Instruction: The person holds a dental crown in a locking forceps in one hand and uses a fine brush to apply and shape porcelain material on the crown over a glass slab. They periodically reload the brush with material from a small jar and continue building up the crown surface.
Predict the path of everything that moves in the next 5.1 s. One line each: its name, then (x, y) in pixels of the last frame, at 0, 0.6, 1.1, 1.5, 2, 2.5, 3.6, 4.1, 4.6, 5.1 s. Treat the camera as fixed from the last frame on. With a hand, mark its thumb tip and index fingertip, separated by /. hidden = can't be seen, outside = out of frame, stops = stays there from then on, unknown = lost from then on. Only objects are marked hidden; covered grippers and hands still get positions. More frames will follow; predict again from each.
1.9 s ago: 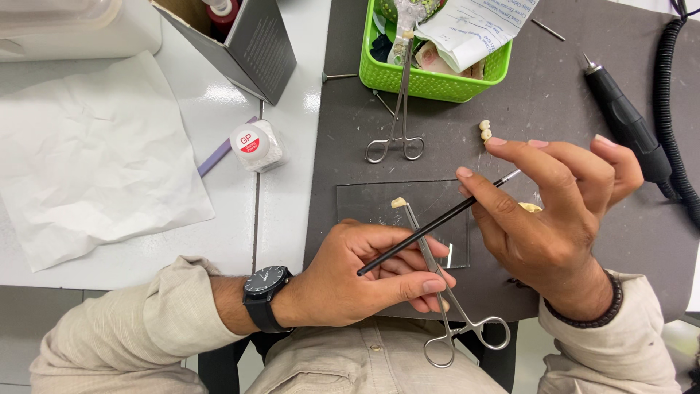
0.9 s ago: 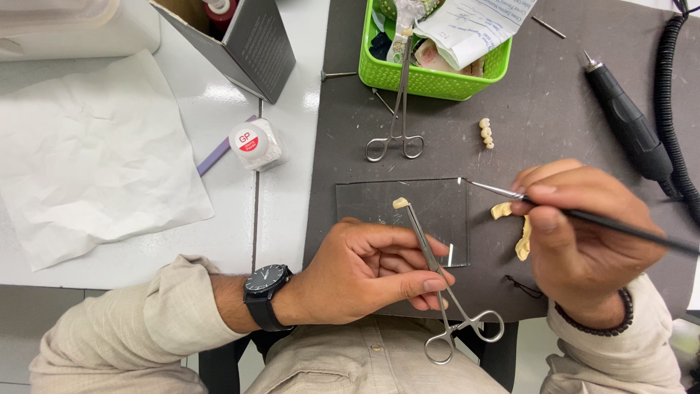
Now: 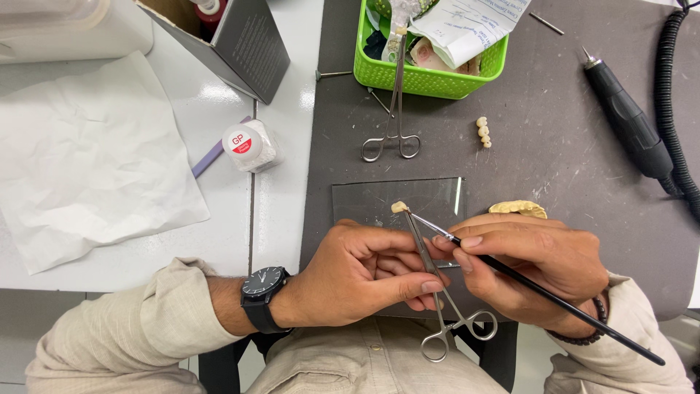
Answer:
steel locking forceps with clamped dental crown: (435, 285) (437, 284) (435, 284) (435, 284) (434, 286) (432, 288) (429, 295) stops
fine black-handled brush: (534, 286) (537, 286) (534, 288) (535, 290) (533, 292) (563, 267) (441, 249) (457, 235) (446, 243) (446, 236)
left hand: (428, 281)/(444, 260) (430, 281)/(447, 258) (428, 283)/(444, 260) (429, 284)/(446, 260) (428, 285)/(446, 259) (425, 287)/(438, 263) (420, 290)/(434, 268) stops
right hand: (461, 258)/(469, 236) (464, 256)/(473, 236) (463, 256)/(474, 235) (460, 259)/(471, 238) (460, 260)/(470, 239) (498, 228)/(518, 218) (465, 208)/(459, 194) (477, 200)/(471, 187) stops

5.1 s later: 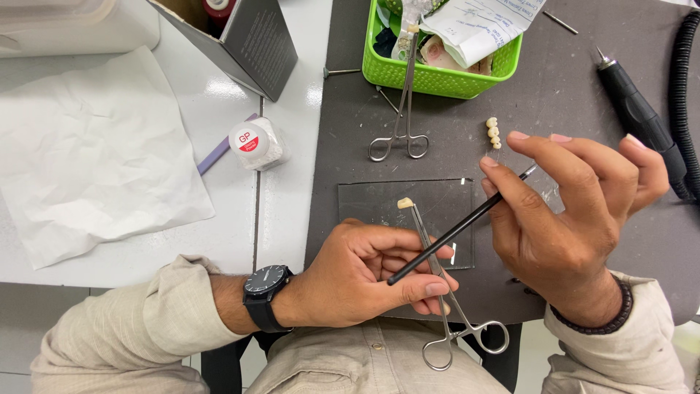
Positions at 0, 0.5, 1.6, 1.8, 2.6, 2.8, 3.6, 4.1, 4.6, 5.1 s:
steel locking forceps with clamped dental crown: (442, 285) (442, 288) (394, 237) (349, 201) (351, 203) (351, 204) (418, 278) (416, 287) stops
fine black-handled brush: (463, 224) (614, 237) (573, 226) (546, 199) (501, 201) (499, 199) (565, 268) (556, 301) stops
left hand: (434, 283)/(449, 259) (432, 283)/(448, 258) (380, 223)/(413, 219) (331, 186)/(371, 160) (335, 183)/(373, 154) (335, 183)/(372, 155) (412, 262)/(435, 254) (413, 277)/(433, 264) (412, 282)/(432, 271) (410, 281)/(431, 272)
right hand: (494, 184)/(488, 171) (529, 183)/(531, 174) (508, 210)/(511, 197) (458, 205)/(455, 204) (419, 219)/(425, 218) (421, 221)/(424, 219) (518, 250)/(519, 229) (495, 274)/(492, 251) stops

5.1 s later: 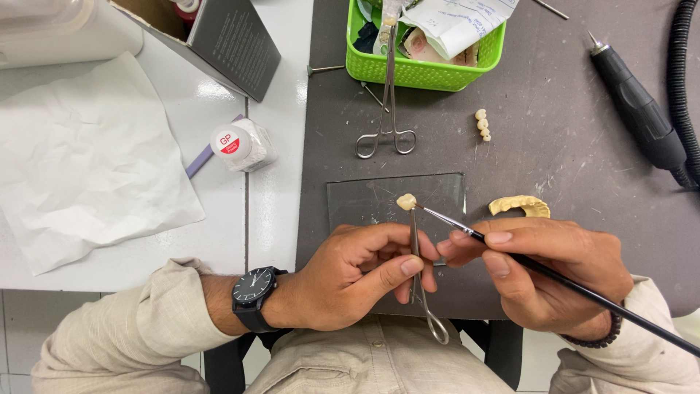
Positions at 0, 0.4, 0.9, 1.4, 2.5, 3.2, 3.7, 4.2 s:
fine black-handled brush: (559, 278) (559, 278) (559, 278) (560, 280) (446, 219) (451, 230) (459, 231) (581, 243)
right hand: (494, 251)/(492, 230) (496, 250)/(492, 228) (501, 252)/(497, 231) (502, 253)/(490, 237) (473, 184)/(469, 167) (476, 185)/(467, 166) (480, 176)/(474, 158) (526, 217)/(532, 198)

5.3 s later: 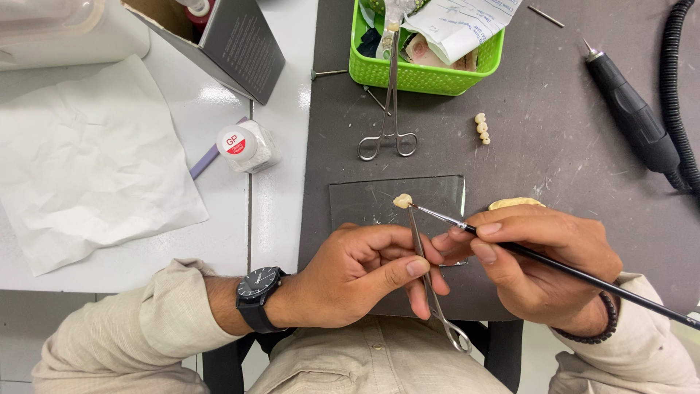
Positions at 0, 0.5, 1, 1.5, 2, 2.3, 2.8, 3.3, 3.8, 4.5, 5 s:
steel locking forceps with clamped dental crown: (424, 271) (361, 220) (333, 190) (342, 193) (401, 252) (408, 272) (407, 275) (406, 278) (410, 279) (411, 287) (410, 287)
fine black-handled brush: (556, 264) (552, 204) (493, 187) (514, 180) (566, 255) (550, 268) (552, 270) (581, 225) (426, 238) (457, 244) (404, 226)
left hand: (417, 263)/(441, 260) (344, 209)/(376, 192) (308, 175)/(341, 152) (319, 179)/(351, 156) (392, 233)/(422, 218) (399, 253)/(429, 241) unknown
right hand: (481, 239)/(486, 224) (493, 201)/(492, 197) (416, 210)/(422, 210) (435, 204)/(436, 203) (526, 237)/(520, 218) (484, 236)/(493, 220) (478, 234)/(485, 219) (527, 209)/(540, 202) (463, 197)/(459, 181) (464, 197)/(464, 184) (472, 203)/(453, 186)

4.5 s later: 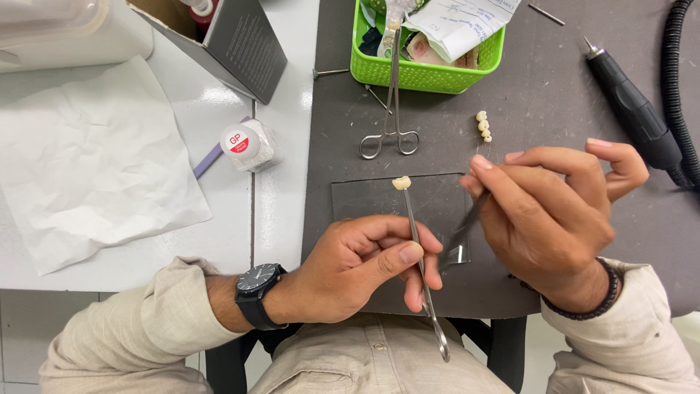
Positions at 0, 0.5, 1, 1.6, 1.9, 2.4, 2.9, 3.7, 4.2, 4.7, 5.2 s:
steel locking forceps with clamped dental crown: (421, 267) (420, 267) (418, 268) (415, 263) (413, 260) (409, 262) (333, 191) (346, 196) (347, 197) (399, 241) (415, 274)
fine black-handled brush: (466, 225) (413, 208) (411, 216) (419, 209) (427, 199) (595, 216) (513, 157) (491, 171) (487, 167) (576, 214) (552, 263)
left hand: (412, 249)/(434, 252) (411, 249)/(432, 251) (409, 251)/(431, 250) (408, 247)/(427, 244) (407, 242)/(429, 240) (400, 234)/(427, 236) (316, 167)/(355, 149) (332, 172)/(373, 158) (333, 173)/(373, 160) (391, 219)/(411, 217) (412, 258)/(429, 254)
right hand: (473, 179)/(473, 164) (481, 184)/(462, 167) (487, 186)/(457, 172) (493, 185)/(463, 167) (490, 176)/(472, 165) (548, 190)/(558, 173) (444, 182)/(439, 184) (423, 201)/(420, 203) (424, 201)/(421, 200) (534, 203)/(537, 189) (485, 236)/(491, 219)

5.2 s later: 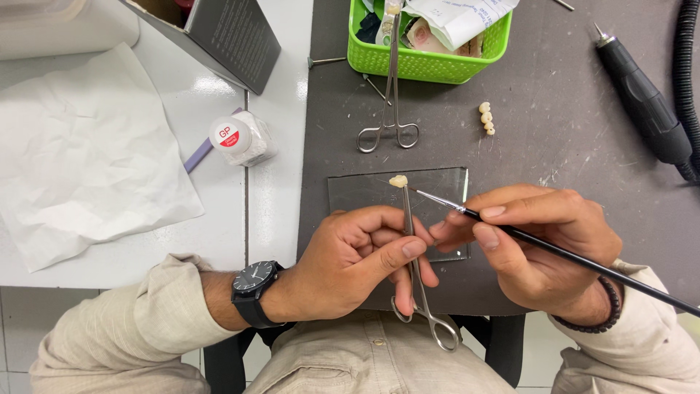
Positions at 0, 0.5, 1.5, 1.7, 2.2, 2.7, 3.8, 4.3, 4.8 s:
fine black-handled brush: (556, 251) (554, 250) (550, 249) (550, 249) (549, 251) (608, 191) (408, 219) (411, 208) (416, 212)
right hand: (486, 223)/(493, 206) (480, 220)/(487, 205) (478, 219)/(486, 203) (480, 220)/(490, 204) (481, 221)/(490, 204) (551, 183)/(571, 175) (485, 190)/(458, 176) (481, 187)/(466, 174) (482, 180)/(473, 165)

